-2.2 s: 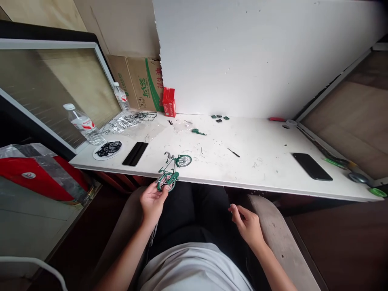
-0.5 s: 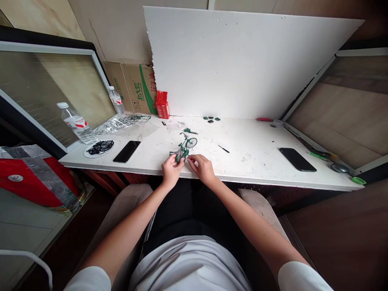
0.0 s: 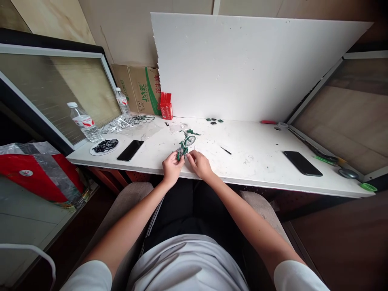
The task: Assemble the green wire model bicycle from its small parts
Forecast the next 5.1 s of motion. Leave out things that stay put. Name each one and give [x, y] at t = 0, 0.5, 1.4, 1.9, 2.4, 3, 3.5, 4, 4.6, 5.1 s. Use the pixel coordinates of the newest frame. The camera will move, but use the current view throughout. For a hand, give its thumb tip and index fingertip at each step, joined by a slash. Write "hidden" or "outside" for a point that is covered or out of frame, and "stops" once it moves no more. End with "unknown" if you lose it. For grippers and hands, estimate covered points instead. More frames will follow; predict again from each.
green wire model bicycle: [184, 146] [186, 145] [187, 140] [186, 139] [187, 139] [187, 140] [190, 140] [188, 141] [184, 140] [187, 136]
left hand: [187, 157]/[182, 153] [189, 155]/[184, 150] [189, 148]/[185, 144] [189, 148]/[183, 143] [189, 148]/[184, 144] [191, 150]/[185, 144] [191, 151]/[186, 142] [191, 150]/[186, 144] [190, 149]/[186, 145] [192, 149]/[191, 150]
right hand: [188, 155]/[189, 160] [190, 151]/[189, 160] [189, 146]/[191, 153] [189, 146]/[190, 150] [191, 144]/[190, 152] [191, 145]/[191, 150] [194, 142]/[193, 148] [194, 141]/[193, 148] [188, 147]/[190, 147] [196, 140]/[196, 145]

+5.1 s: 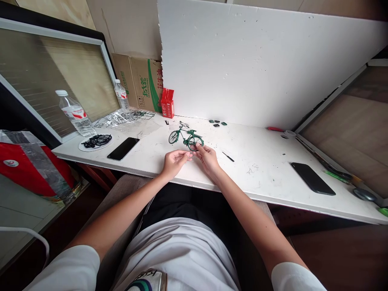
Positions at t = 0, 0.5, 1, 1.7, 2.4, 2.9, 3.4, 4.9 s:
green wire model bicycle: [186, 138] [178, 145] [166, 143] [164, 142] [167, 144] [172, 145] [170, 145] [174, 146]
left hand: [190, 153]/[190, 154] [187, 148]/[186, 149] [177, 143]/[174, 145] [175, 143]/[173, 145] [179, 146]/[176, 147] [183, 149]/[180, 149] [182, 149]/[178, 146] [185, 154]/[181, 150]
right hand: [196, 143]/[196, 148] [190, 147]/[188, 151] [205, 138]/[204, 144] [201, 153]/[196, 145] [195, 143]/[194, 145] [198, 148]/[198, 147] [195, 152]/[199, 145] [194, 156]/[196, 148]

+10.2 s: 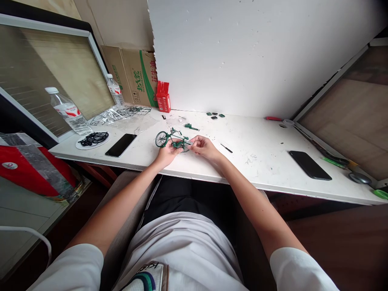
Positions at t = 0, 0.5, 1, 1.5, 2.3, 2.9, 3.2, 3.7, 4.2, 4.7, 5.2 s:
green wire model bicycle: [173, 141] [174, 141] [166, 139] [168, 139] stops
left hand: [184, 149]/[179, 141] [184, 147]/[179, 141] [176, 140]/[171, 139] [179, 142]/[174, 140] [182, 146]/[178, 141] [183, 147]/[178, 142] [184, 147]/[178, 141] [184, 147]/[177, 141] [183, 145]/[178, 142] stops
right hand: [188, 147]/[191, 143] [194, 135]/[195, 137] [194, 146]/[194, 148] [193, 147]/[194, 149] [184, 146]/[185, 149] [185, 145]/[186, 148] [185, 145]/[186, 148] [184, 144]/[185, 148] [185, 148]/[180, 146] stops

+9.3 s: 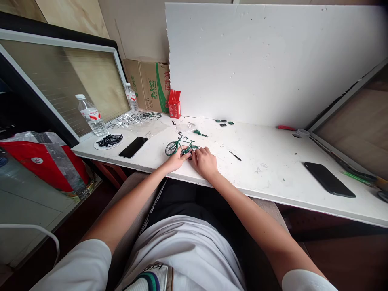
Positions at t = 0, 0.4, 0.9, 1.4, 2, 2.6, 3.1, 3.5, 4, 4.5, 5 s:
green wire model bicycle: [182, 146] [182, 147] [182, 148] [182, 148] [182, 148] [182, 150] [182, 152] [182, 152] [181, 150] [175, 145] [167, 141]
left hand: [190, 154]/[189, 148] [190, 153]/[188, 148] [191, 154]/[188, 148] [190, 154]/[188, 149] [189, 154]/[190, 149] [189, 153]/[194, 145] [190, 153]/[194, 145] [190, 153]/[194, 145] [189, 153]/[191, 146] [184, 147]/[179, 142] [174, 142]/[169, 139]
right hand: [192, 153]/[194, 158] [192, 152]/[196, 158] [194, 151]/[196, 159] [194, 151]/[196, 160] [193, 153]/[195, 159] [194, 151]/[193, 157] [194, 155]/[195, 155] [194, 153]/[195, 157] [194, 154]/[194, 154] [201, 149]/[199, 148] [199, 155]/[194, 149]

